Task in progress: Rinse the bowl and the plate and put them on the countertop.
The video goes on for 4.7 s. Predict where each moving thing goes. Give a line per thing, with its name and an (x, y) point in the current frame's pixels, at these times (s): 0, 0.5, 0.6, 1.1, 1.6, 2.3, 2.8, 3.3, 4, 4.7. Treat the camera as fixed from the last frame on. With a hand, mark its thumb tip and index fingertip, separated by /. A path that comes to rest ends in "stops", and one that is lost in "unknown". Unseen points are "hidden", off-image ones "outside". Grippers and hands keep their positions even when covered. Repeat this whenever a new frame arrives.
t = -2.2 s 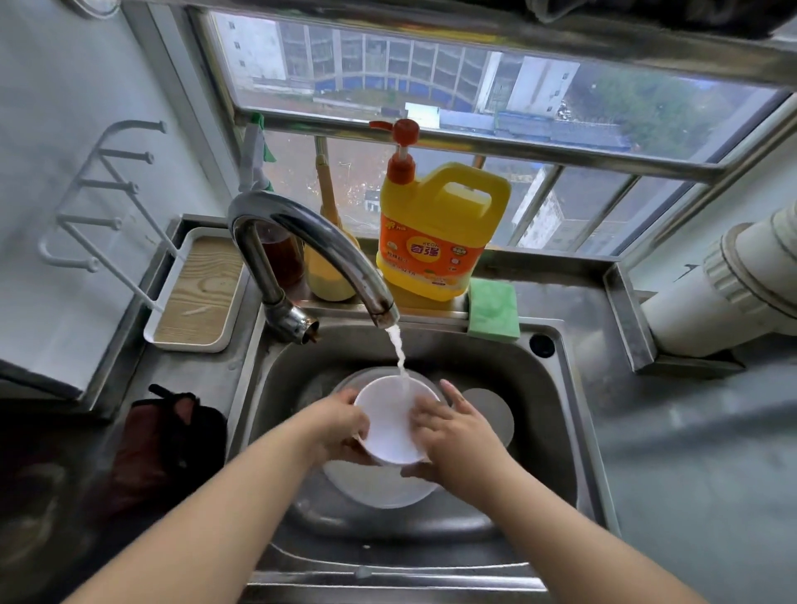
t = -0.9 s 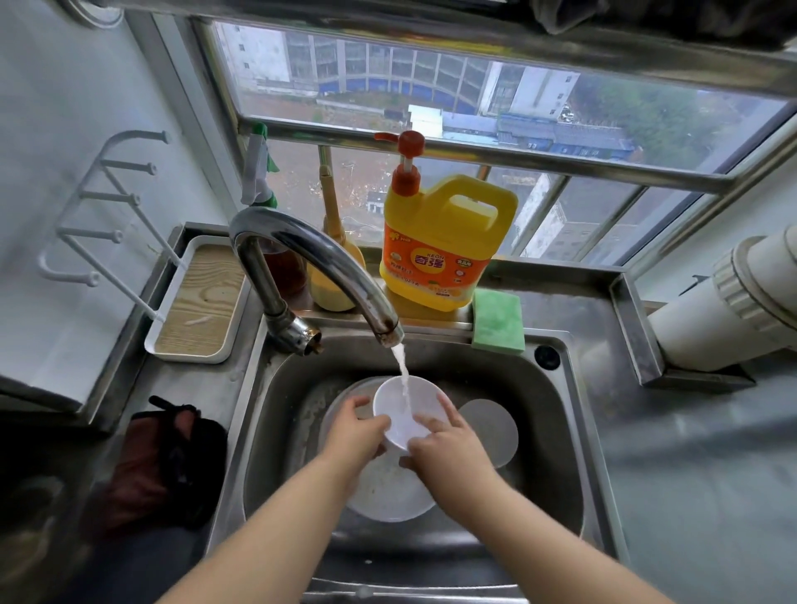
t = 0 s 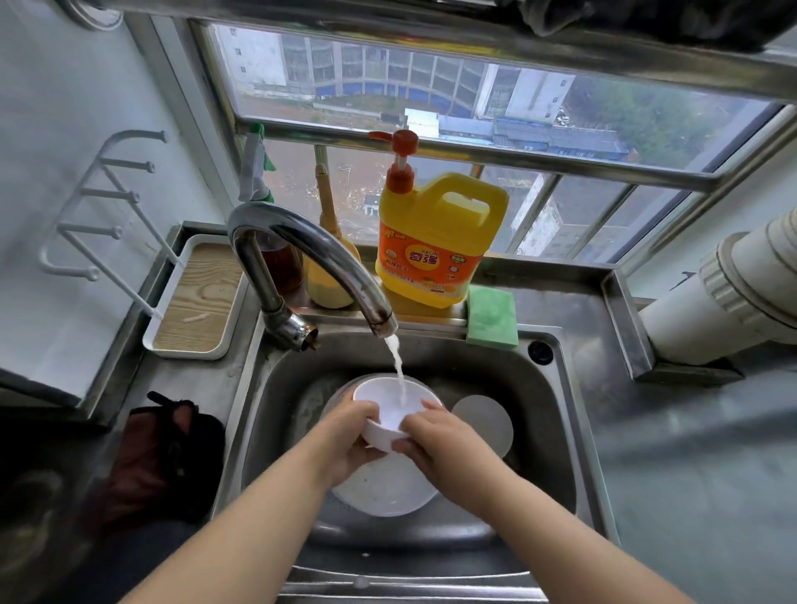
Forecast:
small white bowl: (396, 411) (395, 390) (397, 390) (425, 404) (460, 486) (688, 430) stops
small white bowl: (482, 426) (482, 426) (482, 426) (482, 426) (482, 426) (482, 426) (482, 426) (482, 426) (399, 398) (395, 391)
left hand: (380, 416)/(383, 397) (354, 384)/(374, 383) (359, 383)/(376, 376) (390, 407)/(403, 412) (400, 471)/(400, 460) (461, 456)/(466, 456) (438, 444)/(445, 443) (396, 456)/(404, 448) (375, 416)/(363, 394) (375, 426)/(379, 385)
right hand: (391, 437)/(402, 443) (433, 376)/(408, 378) (436, 379)/(411, 383) (458, 382)/(441, 395) (471, 489)/(470, 490) (661, 476)/(672, 475) (502, 444)/(507, 440) (496, 449)/(501, 451) (417, 427)/(406, 427) (387, 453)/(393, 451)

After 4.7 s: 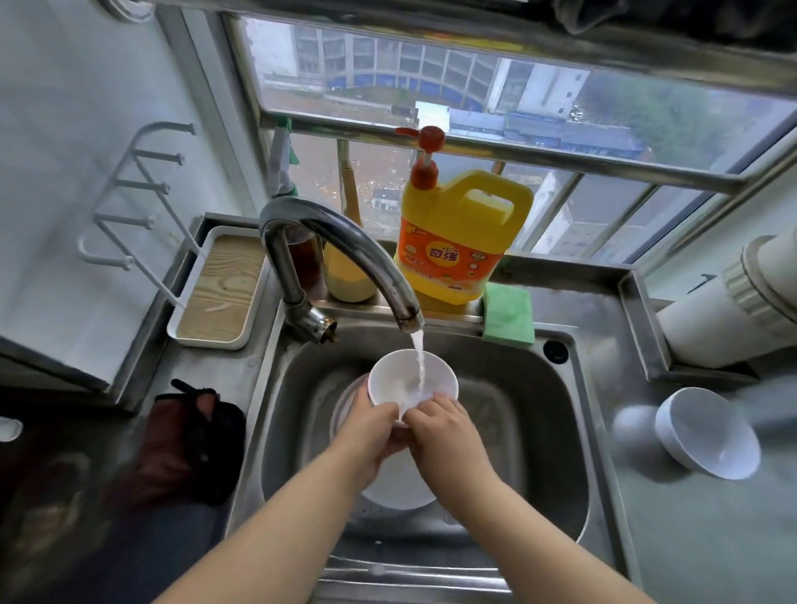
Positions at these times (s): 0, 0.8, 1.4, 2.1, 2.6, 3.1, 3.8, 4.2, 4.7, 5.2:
small white bowl: (412, 386) (411, 394) (413, 374) (408, 403) (416, 412) (420, 390) (416, 399) (414, 406) (418, 415) (407, 408)
left hand: (393, 420)/(396, 380) (374, 362)/(397, 370) (386, 365)/(391, 352) (400, 422)/(410, 424) (389, 419)/(395, 384) (402, 417)/(400, 378) (395, 423)/(402, 386) (393, 429)/(397, 392) (395, 430)/(406, 396) (394, 378)/(405, 383)
right hand: (404, 446)/(411, 445) (423, 390)/(426, 396) (445, 355)/(419, 364) (403, 443)/(411, 437) (424, 463)/(443, 456) (422, 433)/(414, 428) (434, 458)/(426, 434) (437, 476)/(444, 457) (423, 482)/(435, 454) (412, 441)/(422, 426)

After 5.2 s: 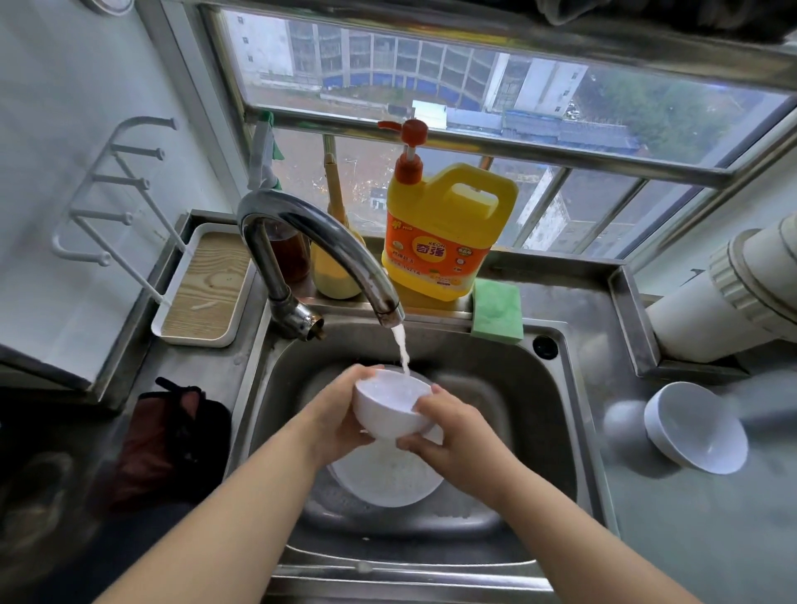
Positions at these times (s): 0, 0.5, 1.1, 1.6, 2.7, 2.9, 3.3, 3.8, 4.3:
small white bowl: (395, 405) (399, 379) (413, 397) (459, 423) (674, 425) (706, 420) (691, 418) (699, 424) (699, 424)
white plate: (387, 451) (387, 451) (387, 451) (387, 451) (387, 451) (387, 451) (387, 451) (387, 451) (395, 431)
left hand: (380, 374)/(393, 380) (366, 371)/(378, 356) (381, 395)/(389, 396) (411, 430)/(412, 425) (489, 454)/(499, 460) (508, 457)/(521, 463) (450, 454)/(459, 454) (350, 453)/(355, 447) (343, 451)/(348, 446)
right hand: (397, 437)/(407, 423) (435, 360)/(405, 363) (433, 375)/(421, 388) (482, 495)/(471, 482) (693, 469)/(690, 468) (708, 464)/(705, 452) (682, 450)/(679, 431) (443, 445)/(463, 443) (446, 444)/(453, 444)

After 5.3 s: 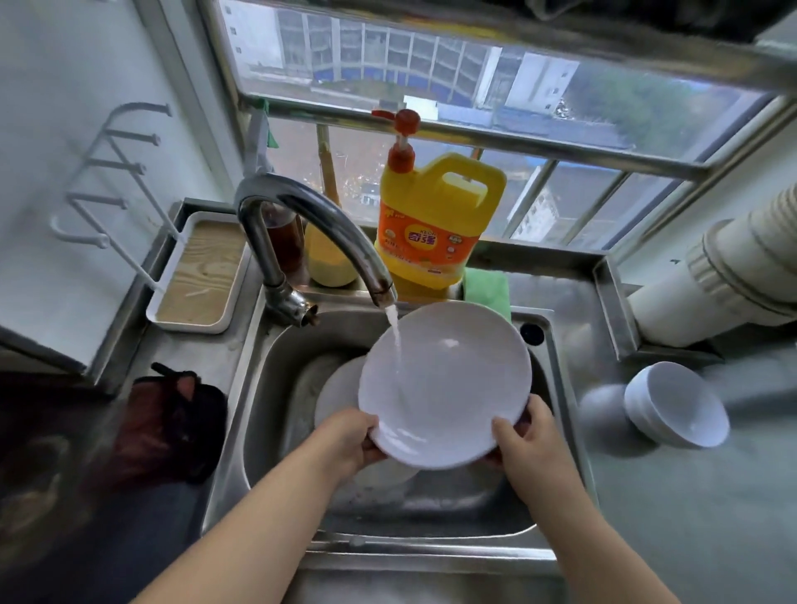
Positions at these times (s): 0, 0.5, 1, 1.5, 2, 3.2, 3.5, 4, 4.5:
white plate: (445, 385) (400, 337) (365, 415) (476, 429) (454, 372) (415, 393) (415, 378) (420, 388) (390, 388)
left hand: (377, 427)/(390, 416) (338, 358)/(347, 348) (283, 428)/(288, 411) (379, 455)/(397, 456) (368, 372)/(376, 361) (342, 373)/(354, 355) (354, 358)/(369, 344) (379, 364)/(393, 355) (313, 377)/(323, 377)
right hand: (490, 416)/(494, 399) (439, 394)/(435, 379) (440, 420)/(431, 418) (549, 429)/(542, 421) (505, 425)/(507, 411) (496, 402)/(498, 373) (487, 395)/(470, 377) (475, 412)/(457, 406) (477, 408)/(461, 392)

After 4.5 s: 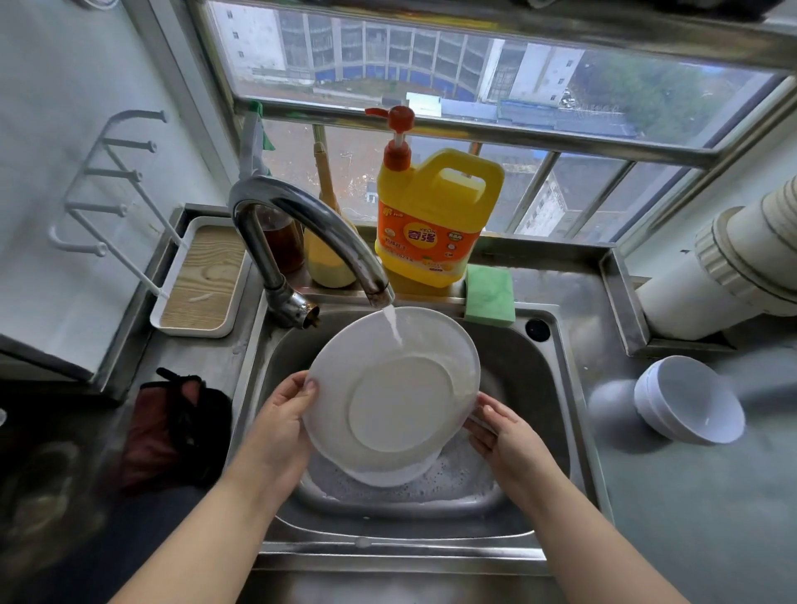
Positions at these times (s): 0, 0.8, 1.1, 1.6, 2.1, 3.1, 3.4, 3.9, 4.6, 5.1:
white plate: (392, 389) (394, 399) (374, 376) (430, 343) (421, 359) (446, 399) (440, 408) (449, 420) (534, 358) (677, 413)
left hand: (316, 379)/(325, 379) (335, 425)/(340, 424) (334, 445)/(349, 445) (362, 400)/(363, 381) (372, 422)/(365, 382) (377, 368)/(391, 399) (368, 439)/(372, 434) (374, 407)/(378, 420) (486, 384)/(496, 376) (629, 410)/(629, 410)
right hand: (482, 407)/(467, 391) (416, 393)/(411, 391) (394, 375)/(392, 370) (464, 406)/(469, 390) (460, 419)/(453, 400) (454, 489)/(447, 456) (463, 513)/(455, 473) (525, 449)/(553, 410) (612, 449)/(599, 442) (772, 495)/(755, 485)

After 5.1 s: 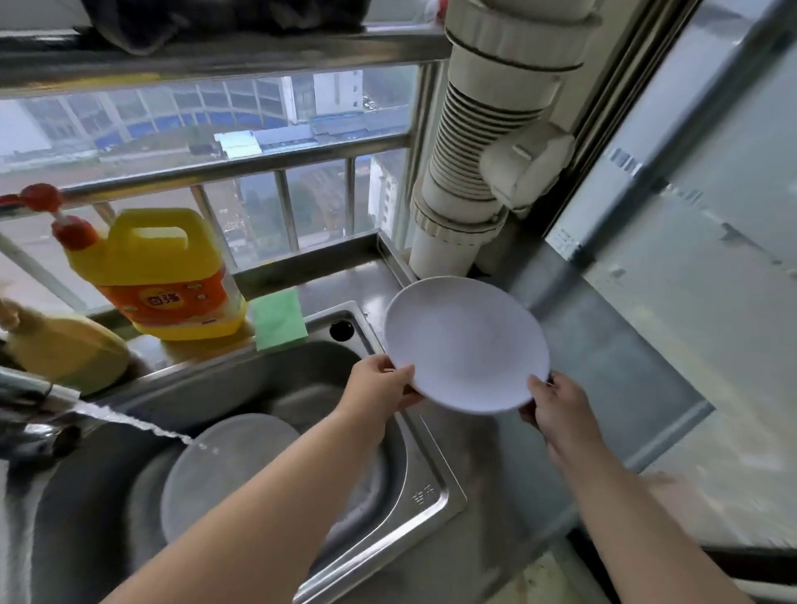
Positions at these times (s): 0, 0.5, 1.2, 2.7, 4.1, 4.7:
white plate: (467, 345) (464, 346) (489, 330) stops
white plate: (234, 482) (234, 482) (234, 482) (258, 483) (128, 522) (261, 474)
left hand: (409, 369)/(412, 368) (360, 395)/(366, 399) (168, 541)/(171, 537) (162, 561)/(177, 542) (9, 593)/(25, 569) (194, 534)/(210, 534)
right hand: (528, 377)/(518, 376) (524, 372)/(521, 384) (296, 466)/(312, 457) (325, 463)/(325, 456) (234, 478)/(235, 485) (338, 427)/(328, 417)

